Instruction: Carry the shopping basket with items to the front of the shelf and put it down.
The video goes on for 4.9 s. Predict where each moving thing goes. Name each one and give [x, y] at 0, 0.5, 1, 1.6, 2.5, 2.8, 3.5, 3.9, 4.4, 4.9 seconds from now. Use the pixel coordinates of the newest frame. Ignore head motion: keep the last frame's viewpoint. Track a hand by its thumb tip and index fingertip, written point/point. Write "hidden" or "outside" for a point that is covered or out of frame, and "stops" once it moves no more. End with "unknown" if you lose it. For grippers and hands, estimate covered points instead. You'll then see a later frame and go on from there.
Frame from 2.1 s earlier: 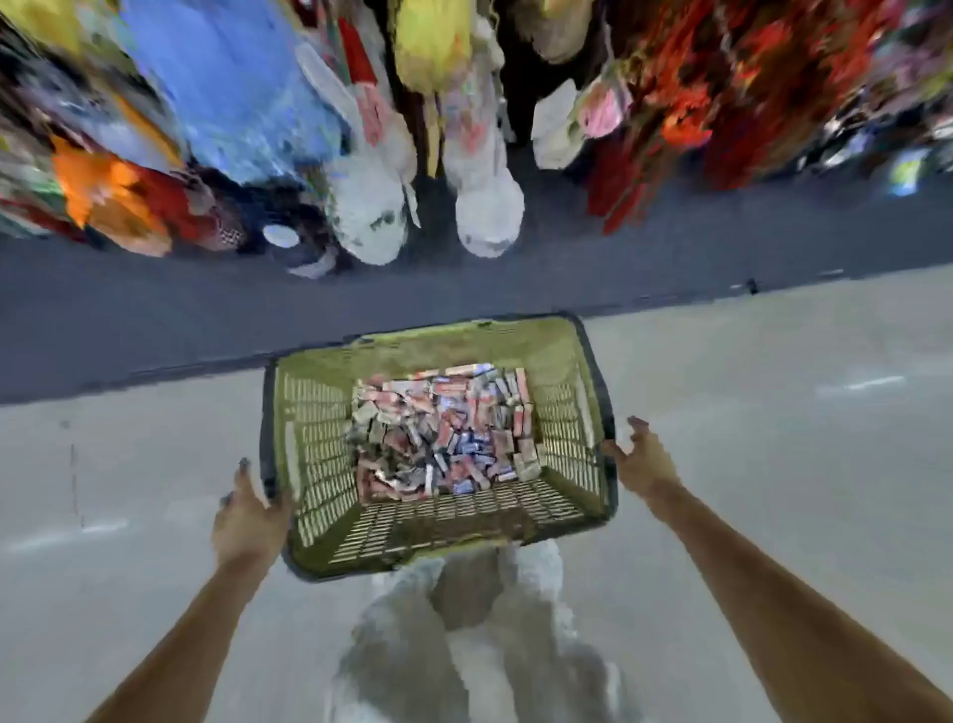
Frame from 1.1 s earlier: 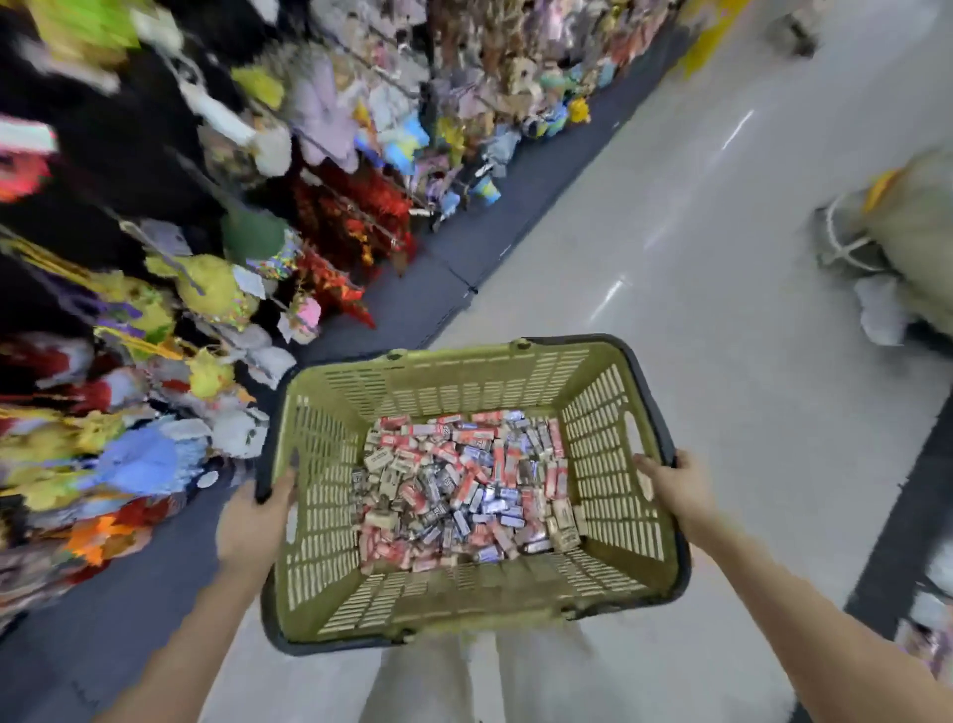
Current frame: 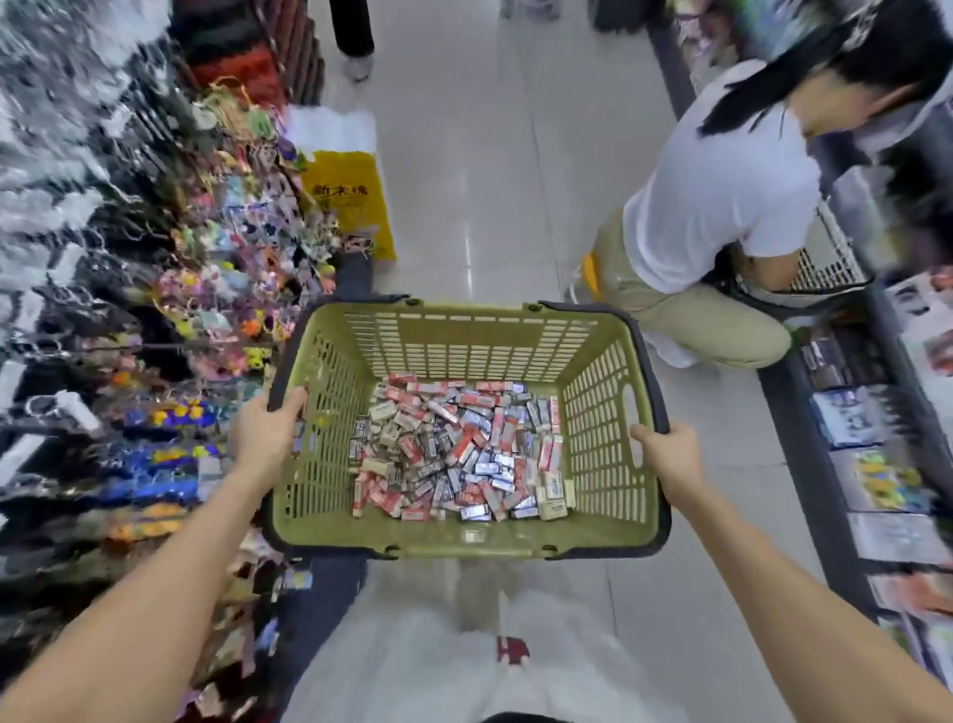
green shopping basket: [468, 432] [478, 191] [492, 31] outside outside outside outside outside outside outside
left hand: [301, 386]/[300, 410] [356, 122]/[352, 145] outside outside outside outside outside outside outside outside
right hand: [633, 429]/[630, 433] [609, 184]/[609, 172] [600, 20]/[601, 19] outside outside outside outside outside outside outside

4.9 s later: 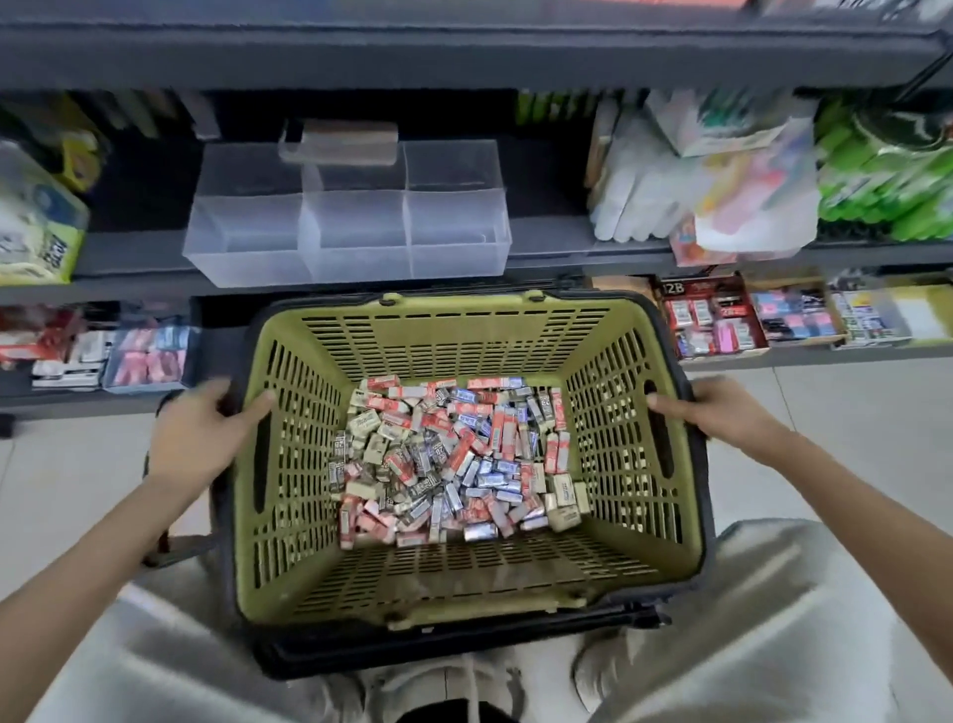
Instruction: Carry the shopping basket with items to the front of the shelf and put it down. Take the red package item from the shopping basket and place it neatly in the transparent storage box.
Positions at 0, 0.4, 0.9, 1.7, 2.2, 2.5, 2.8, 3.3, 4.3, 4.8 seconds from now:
green shopping basket: [465, 462] [463, 482] [460, 488] [444, 457] stops
bunch of red and white erasers: hidden hidden hidden hidden [406, 424] [415, 433] [426, 426] [405, 419] [390, 429] [404, 421]
left hand: [280, 392]/[249, 421] [316, 344]/[290, 291] [325, 422]/[309, 361] [465, 386]/[470, 386] [430, 397]/[427, 399] [446, 396]/[444, 403] [446, 398]/[447, 399] [430, 398]/[420, 391] [415, 418]/[402, 409] [429, 405]/[425, 403]
right hand: [643, 399]/[673, 422] [633, 349]/[674, 337] [504, 430]/[533, 445] [449, 410]/[451, 396] [469, 407]/[476, 390] [476, 392]/[482, 396] [436, 410]/[431, 402] [489, 385]/[491, 391] [423, 434]/[446, 436] [417, 408]/[419, 421]

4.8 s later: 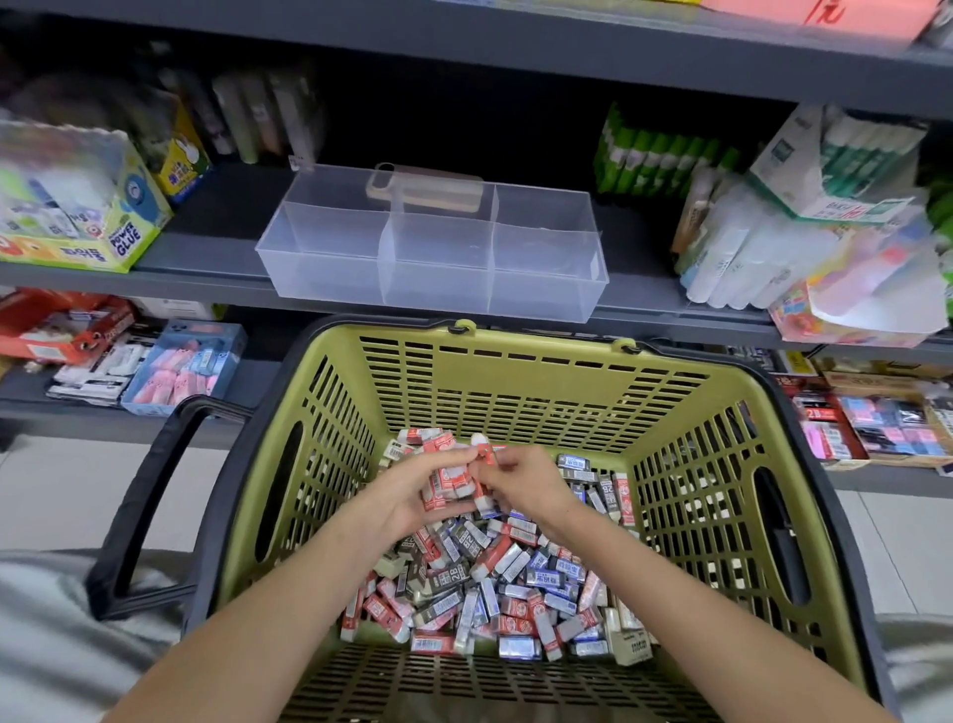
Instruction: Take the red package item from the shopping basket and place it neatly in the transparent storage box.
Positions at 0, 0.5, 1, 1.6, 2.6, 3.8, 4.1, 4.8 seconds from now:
bunch of red and white erasers: [451, 477] [446, 432] [416, 384] [217, 206] [317, 222] [313, 227] [308, 227] [296, 222]
red and white eraser: hidden hidden [502, 496] [569, 261] [383, 246] stops
red and white eraser: hidden hidden hidden hidden hidden [406, 229] [397, 254] hidden
left hand: [485, 460]/[477, 460] [486, 424]/[475, 416] [455, 373]/[446, 357] [245, 177]/[215, 179] [336, 191]/[338, 198] [326, 192]/[324, 193] [320, 192]/[322, 194] [308, 177]/[322, 187]
right hand: [468, 464]/[470, 479] [500, 504]/[505, 507] [494, 465]/[492, 481] [595, 228]/[577, 249] [401, 231]/[401, 233] [414, 242]/[410, 227] [407, 253]/[427, 259] [356, 208]/[360, 217]

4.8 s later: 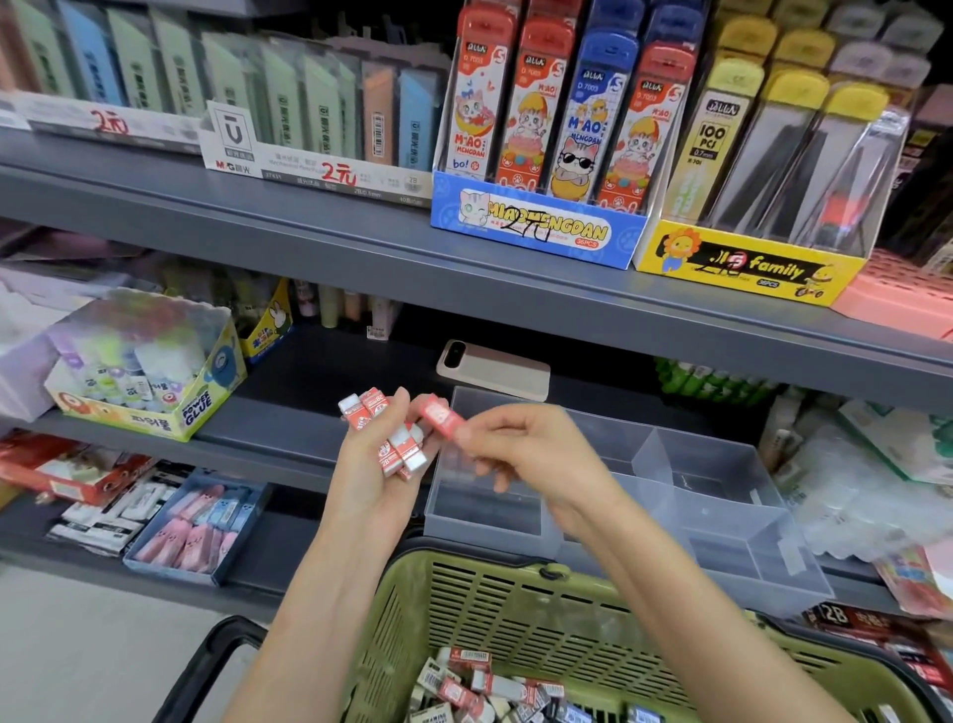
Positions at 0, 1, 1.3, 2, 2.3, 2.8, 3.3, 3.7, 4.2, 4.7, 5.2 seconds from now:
bunch of red and white erasers: [384, 432] [399, 436] [406, 438] [454, 440] [470, 442] [502, 444] [473, 455] [413, 439] [408, 438] [412, 432] [456, 458]
red and white eraser: [442, 417] [485, 455] [485, 455] [485, 455] [485, 455] [485, 455] [485, 455] [485, 455] [485, 455] [485, 455] hidden
red and white eraser: hidden [411, 446] [430, 450] [561, 460] [559, 456] hidden hidden hidden hidden hidden hidden
red and white eraser: hidden hidden hidden hidden hidden [489, 451] [530, 456] [514, 425] [506, 452] [501, 459] [501, 459]
red and white eraser: hidden hidden hidden hidden hidden hidden hidden hidden hidden [429, 437] [591, 406]
left hand: [409, 395]/[414, 394] [386, 377]/[424, 403] [384, 378]/[446, 396] [454, 384]/[466, 403] [464, 380]/[482, 409] [474, 393]/[532, 429] [496, 414]/[506, 429] [425, 392]/[436, 402] [416, 389]/[427, 399] [429, 394]/[448, 405] [471, 409]/[488, 423]
right hand: [452, 432]/[455, 440] [465, 390]/[461, 404] [412, 444]/[417, 411] [553, 452]/[570, 454] [565, 450]/[558, 457] [469, 457]/[484, 409] [525, 489]/[521, 457] [519, 434]/[515, 403] [514, 431]/[518, 431] [502, 415]/[497, 417] [603, 393]/[604, 378]

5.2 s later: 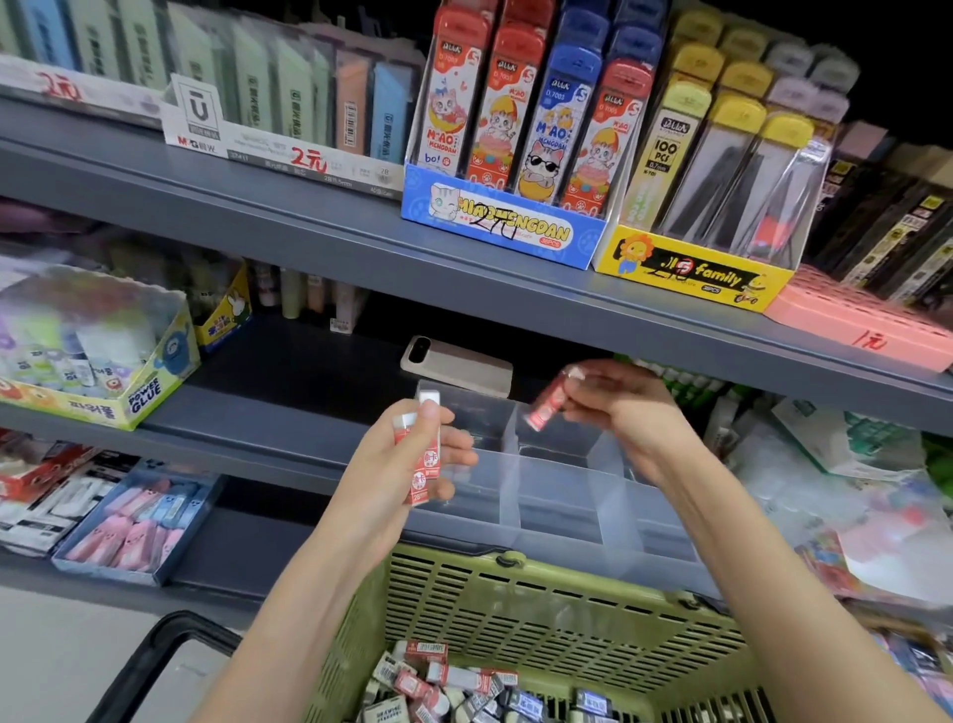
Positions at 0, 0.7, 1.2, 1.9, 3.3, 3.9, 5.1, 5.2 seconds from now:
red and white eraser: [551, 400] [524, 462] stops
red and white eraser: [429, 432] [469, 442] [571, 432] [539, 464] stops
red and white eraser: hidden [421, 453] [437, 460] [466, 453] [564, 466] [555, 466] [556, 474] [556, 474]
bunch of red and white erasers: hidden hidden hidden hidden hidden hidden [482, 677] [494, 712]
left hand: [435, 400]/[452, 414] [487, 441]/[475, 434] [466, 413]/[476, 412] [479, 431]/[479, 404] [501, 464]/[489, 453] [495, 460]/[486, 450] [491, 677]/[479, 677] [506, 704]/[505, 690]
right hand: [563, 388]/[564, 374] [532, 410]/[527, 420] [580, 409]/[573, 410] [559, 452]/[557, 459] [573, 441]/[576, 455] [571, 441]/[563, 437] outside outside

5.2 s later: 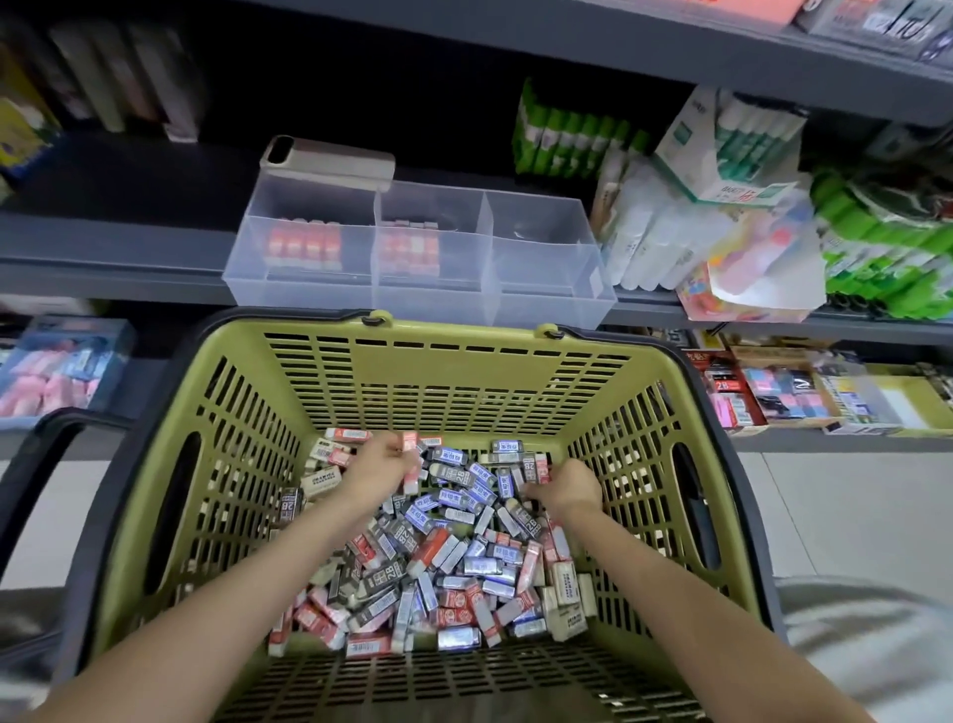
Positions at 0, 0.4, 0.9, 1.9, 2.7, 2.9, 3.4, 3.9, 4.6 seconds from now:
bunch of red and white erasers: [410, 461] [461, 500] [436, 499] [427, 550] [396, 458] [396, 465] [399, 470] [413, 509] [397, 462]
left hand: [418, 454]/[418, 445] [488, 467]/[488, 481] [465, 471]/[465, 480] [470, 506]/[469, 506] [448, 448]/[428, 436] [448, 453]/[431, 440] [453, 462]/[435, 447] [444, 454]/[459, 478] [432, 464]/[429, 441]
right hand: [519, 485]/[542, 496] [510, 489]/[515, 479] [531, 560]/[533, 505] [413, 523]/[421, 458] [426, 639]/[446, 592] [426, 637]/[442, 601] [453, 636]/[448, 612] [426, 484]/[420, 476] [470, 601]/[491, 584]

